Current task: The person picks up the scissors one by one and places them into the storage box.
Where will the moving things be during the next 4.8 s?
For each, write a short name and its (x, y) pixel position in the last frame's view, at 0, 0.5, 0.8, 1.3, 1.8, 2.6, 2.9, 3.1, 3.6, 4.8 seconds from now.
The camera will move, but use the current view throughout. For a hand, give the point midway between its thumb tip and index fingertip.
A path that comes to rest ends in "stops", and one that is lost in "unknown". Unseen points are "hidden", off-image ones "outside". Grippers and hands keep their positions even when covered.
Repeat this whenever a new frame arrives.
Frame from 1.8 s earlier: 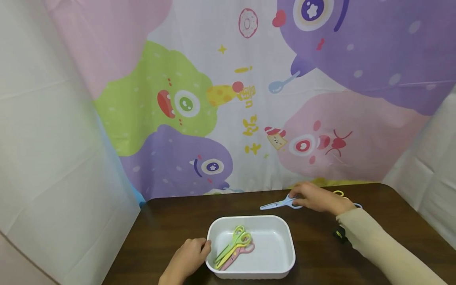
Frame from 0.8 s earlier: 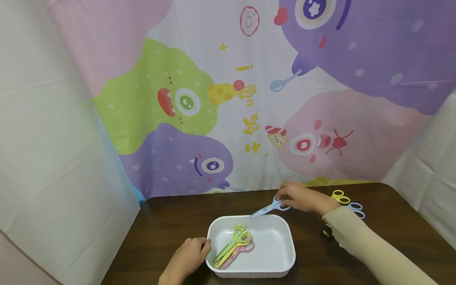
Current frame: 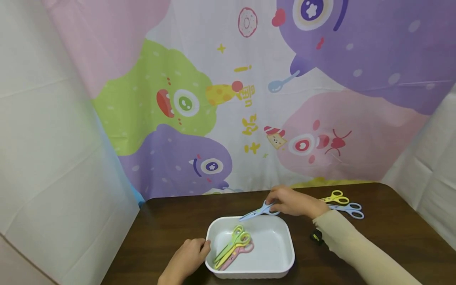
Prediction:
light blue scissors: (261, 211) (259, 212) (258, 213) (255, 215) (251, 216) (247, 220) (246, 221) (246, 222) (243, 225) (239, 235)
right hand: (264, 204) (262, 206) (261, 206) (258, 207) (255, 209) (253, 212) (252, 213) (251, 213) (248, 216) (243, 223)

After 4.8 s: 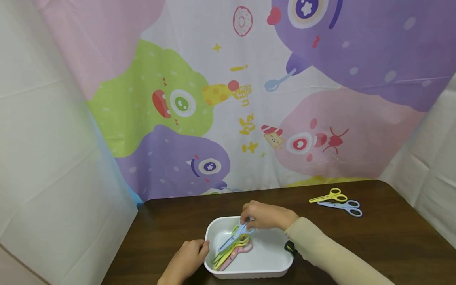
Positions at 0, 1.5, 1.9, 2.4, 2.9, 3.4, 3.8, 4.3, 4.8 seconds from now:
light blue scissors: (237, 235) (239, 249) stops
right hand: (241, 223) (239, 235) (238, 231) (238, 228) (242, 222) (252, 216) (264, 210) (280, 201) (293, 197)

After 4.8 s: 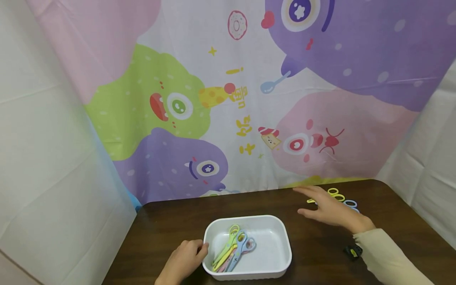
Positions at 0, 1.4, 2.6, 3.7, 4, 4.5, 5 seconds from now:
light blue scissors: (348, 205) (348, 205) (348, 205) (339, 205) (339, 205) (339, 206) (339, 209)
right hand: (291, 197) (318, 190) (334, 200) (339, 201) (340, 202) (340, 204) (340, 208)

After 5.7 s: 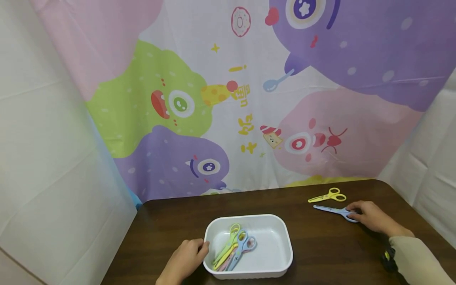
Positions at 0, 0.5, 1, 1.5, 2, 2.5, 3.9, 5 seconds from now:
light blue scissors: (339, 211) (336, 212) (330, 210) (327, 209) (324, 207) (320, 206) (300, 201) (284, 198)
right hand: (338, 210) (334, 210) (329, 208) (325, 207) (323, 205) (319, 203) (299, 197) (286, 194)

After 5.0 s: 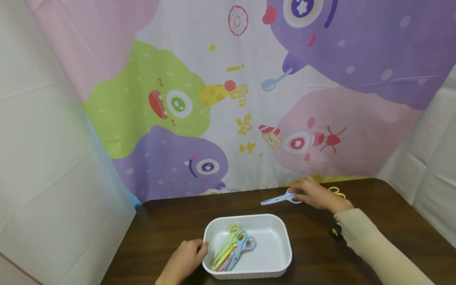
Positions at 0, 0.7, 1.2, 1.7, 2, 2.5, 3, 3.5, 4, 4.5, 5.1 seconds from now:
light blue scissors: (284, 198) (276, 201) (271, 203) (266, 207) (262, 209) (254, 212) (247, 217) (240, 223) (236, 229) (233, 234) (231, 238)
right hand: (285, 194) (278, 196) (273, 198) (268, 201) (264, 203) (257, 205) (251, 210) (245, 216) (240, 219) (237, 223) (234, 229)

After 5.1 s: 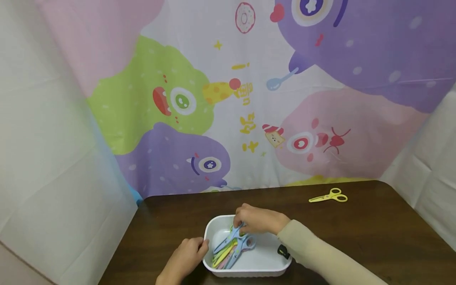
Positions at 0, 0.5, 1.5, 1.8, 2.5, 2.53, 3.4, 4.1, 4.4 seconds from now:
right hand: (235, 228) (234, 227) (251, 217) (257, 212) (269, 201) (269, 200) (289, 184) (301, 181) (308, 182)

